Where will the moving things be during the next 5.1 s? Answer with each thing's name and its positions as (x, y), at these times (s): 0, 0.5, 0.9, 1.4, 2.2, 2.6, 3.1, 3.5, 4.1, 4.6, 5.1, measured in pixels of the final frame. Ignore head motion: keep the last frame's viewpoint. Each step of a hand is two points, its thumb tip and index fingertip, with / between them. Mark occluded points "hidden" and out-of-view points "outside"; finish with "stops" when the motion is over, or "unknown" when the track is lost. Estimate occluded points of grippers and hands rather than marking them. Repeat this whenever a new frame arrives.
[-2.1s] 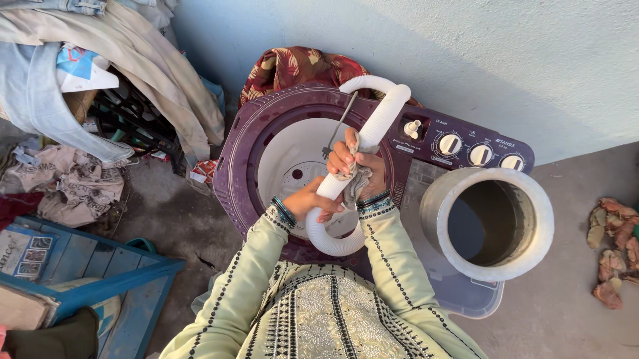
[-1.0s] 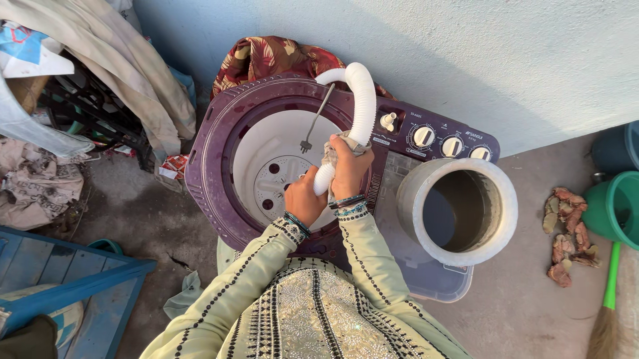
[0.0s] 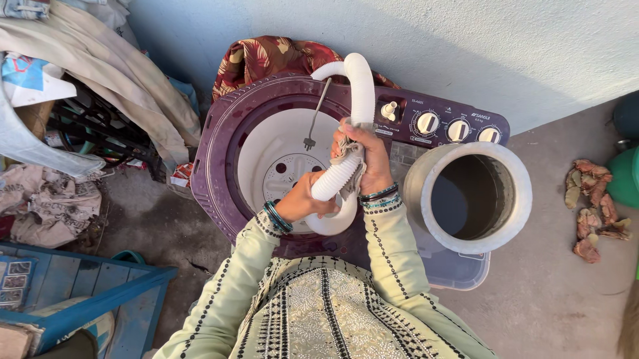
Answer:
white corrugated hose: (362, 105) (325, 147) (335, 141) (321, 127) (316, 123) (305, 114) (266, 106) (316, 110) (282, 115) (309, 105) (316, 101)
grey cleaning rag: (349, 152) (343, 111) (363, 94) (336, 88) (345, 149) (285, 169) (291, 197) (336, 174) (335, 205) (318, 177) (331, 188)
left hand: (336, 210)/(337, 194) (325, 216)/(321, 199) (326, 227)/(320, 212) (330, 187)/(322, 190) (315, 178)/(314, 172) (250, 155)/(307, 144) (256, 145)/(275, 122) (305, 158)/(317, 135) (270, 135)/(293, 111) (306, 149)/(311, 120) (319, 156)/(320, 126)
right hand: (348, 127)/(344, 125) (349, 87)/(337, 94) (365, 73)/(359, 81) (346, 76)/(322, 85) (339, 142)/(345, 126) (285, 200)/(270, 182) (302, 205)/(286, 175) (328, 180)/(344, 147) (346, 205)/(344, 176) (321, 169)/(339, 117) (341, 196)/(338, 141)

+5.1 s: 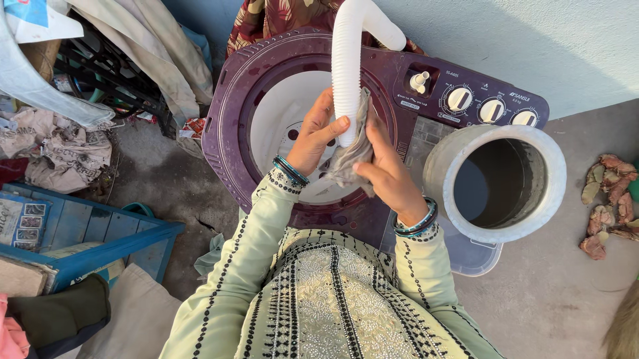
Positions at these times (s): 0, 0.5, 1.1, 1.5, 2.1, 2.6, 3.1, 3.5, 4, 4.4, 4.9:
white corrugated hose: (346, 55) (337, 55) (320, 53) (292, 55) (275, 61) (272, 55) (251, 62) (245, 58) (199, 65) (217, 89) (230, 52)
grey cleaning rag: (352, 155) (360, 138) (356, 137) (347, 146) (347, 146) (335, 151) (346, 153) (348, 156) (353, 156) (350, 157) (342, 169)
left hand: (344, 118)/(346, 85) (371, 122)/(360, 76) (352, 90)/(344, 83) (325, 78)/(323, 81) (339, 110)/(320, 104) (321, 100)/(311, 105) (335, 115)/(323, 111) (283, 75)/(289, 84) (270, 81)/(278, 92) (350, 118)/(341, 122) (297, 103)/(324, 93)
right hand: (362, 164)/(365, 104) (340, 131)/(362, 108) (340, 140)/(353, 126) (334, 156)/(350, 143) (338, 150)/(347, 130) (321, 149)/(336, 141) (333, 152)/(347, 143) (335, 155)/(348, 138) (334, 156)/(350, 142) (333, 152)/(346, 142) (336, 170)/(345, 151)

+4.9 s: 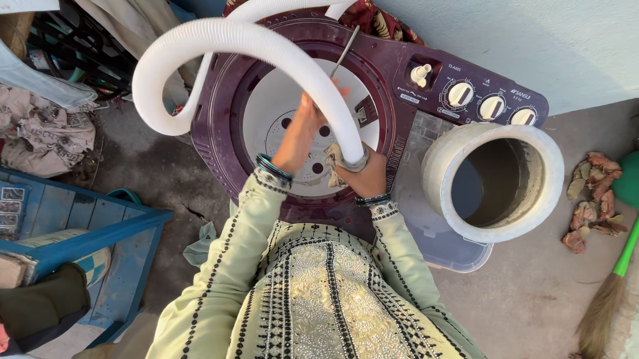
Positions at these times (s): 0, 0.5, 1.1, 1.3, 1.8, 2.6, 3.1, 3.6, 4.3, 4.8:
white corrugated hose: (225, 36) (241, 29) (211, 43) (213, 43) (224, 23) (221, 35) (232, 22) (251, 26) (238, 20) (242, 26)
grey cleaning rag: (340, 165) (335, 147) (310, 122) (314, 121) (293, 101) (292, 99) (291, 74) (347, 93) (323, 89) (332, 95)
left hand: (297, 96)/(325, 85) (337, 154)/(296, 132) (314, 115)/(296, 111) (313, 112)/(310, 103) (294, 90)/(274, 86) (300, 96)/(277, 99) (289, 65)/(296, 56) (350, 100)/(346, 69) (316, 86)/(318, 54) (343, 94)/(295, 73)
right hand: (334, 166)/(344, 147) (359, 132)/(345, 136) (331, 148)/(335, 116) (329, 161)/(327, 141) (298, 160)/(304, 154) (307, 163)/(317, 140) (326, 172)/(326, 166) (341, 151)/(339, 151) (329, 169)/(326, 165) (328, 143)/(342, 126)

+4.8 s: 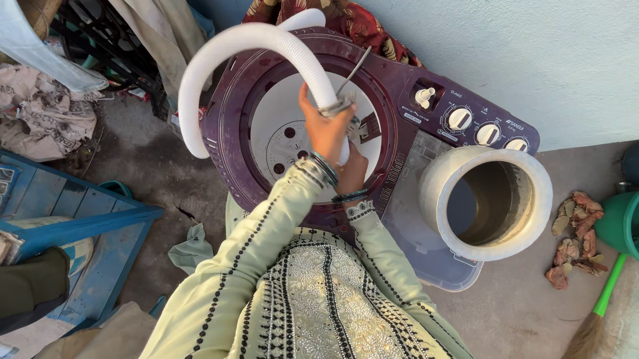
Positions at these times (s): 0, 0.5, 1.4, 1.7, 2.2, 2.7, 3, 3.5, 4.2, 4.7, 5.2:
white corrugated hose: (262, 36) (241, 51) (241, 50) (248, 30) (259, 55) (241, 62) (254, 75) (252, 56) (246, 68) (255, 92) (243, 84)
grey cleaning rag: (339, 109) (360, 119) (323, 92) (356, 96) (352, 114) (350, 119) (331, 89) (344, 100) (336, 118) (351, 149) (344, 160)
left hand: (350, 109)/(307, 85) (362, 114)/(338, 77) (321, 82)/(327, 63) (362, 89)/(344, 67) (364, 110)/(326, 70) (345, 102)/(341, 61) (329, 78)/(309, 71) (351, 109)/(333, 66) (348, 138)/(327, 94) (337, 118)/(339, 128) (348, 121)/(362, 130)
right hand: (329, 154)/(344, 139) (341, 162)/(344, 157) (342, 184)/(342, 180) (322, 179)/(329, 171) (326, 148)/(333, 127) (345, 182)/(341, 173) (325, 165)/(334, 157) (322, 159)/(326, 159) (329, 157)/(370, 121) (341, 140)/(359, 122) (346, 155)/(362, 143)

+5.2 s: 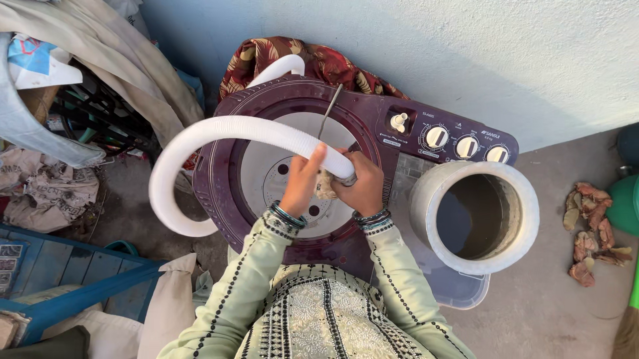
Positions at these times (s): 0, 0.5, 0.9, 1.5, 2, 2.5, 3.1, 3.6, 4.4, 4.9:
white corrugated hose: (225, 127) (213, 106) (210, 107) (237, 129) (239, 148) (240, 153) (229, 174) (247, 183) (262, 156) (271, 158)
grey cleaning rag: (332, 182) (328, 188) (333, 189) (346, 181) (384, 140) (361, 144) (347, 146) (341, 139) (356, 158) (343, 196)
left hand: (326, 146)/(342, 152) (329, 142)/(332, 141) (307, 131)/(311, 128) (290, 130)/(291, 125) (300, 137)/(307, 120) (286, 142)/(297, 118) (323, 148)/(328, 123) (320, 146)/(329, 125) (294, 133)/(331, 134) (335, 163)/(349, 145)
right hand: (333, 177)/(346, 163) (332, 180)/(339, 164) (337, 183)/(346, 169) (346, 178)/(355, 159) (389, 151)/(388, 146) (364, 158)/(363, 156) (345, 167)/(347, 163) (331, 169)/(333, 164) (374, 151)/(372, 150) (334, 185)/(344, 158)

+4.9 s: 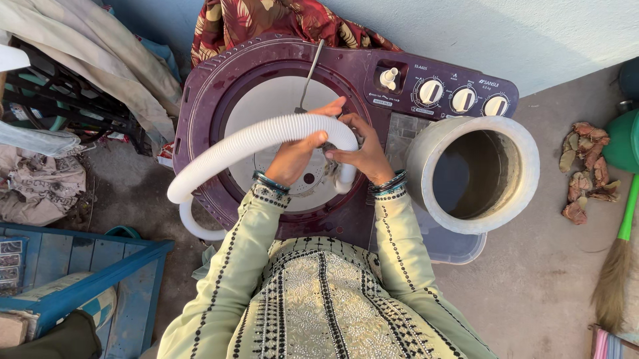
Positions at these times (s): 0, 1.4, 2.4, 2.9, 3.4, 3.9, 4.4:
white corrugated hose: (255, 137) (248, 121) (241, 107) (242, 106) (249, 106) (244, 130) (242, 136)
grey cleaning rag: (337, 168) (353, 118) (355, 117) (341, 110) (338, 125) (343, 110) (337, 124)
left hand: (324, 136)/(337, 114) (302, 99)/(305, 104) (300, 97)/(299, 93) (297, 101)/(305, 104) (313, 142)/(299, 145) (322, 123)/(321, 116) (320, 133)/(319, 125)
right hand: (326, 157)/(334, 127) (330, 135)/(345, 114) (327, 131)/(350, 109) (326, 118)/(335, 103) (324, 142)/(335, 129) (342, 121)/(340, 97) (329, 129)/(331, 115)

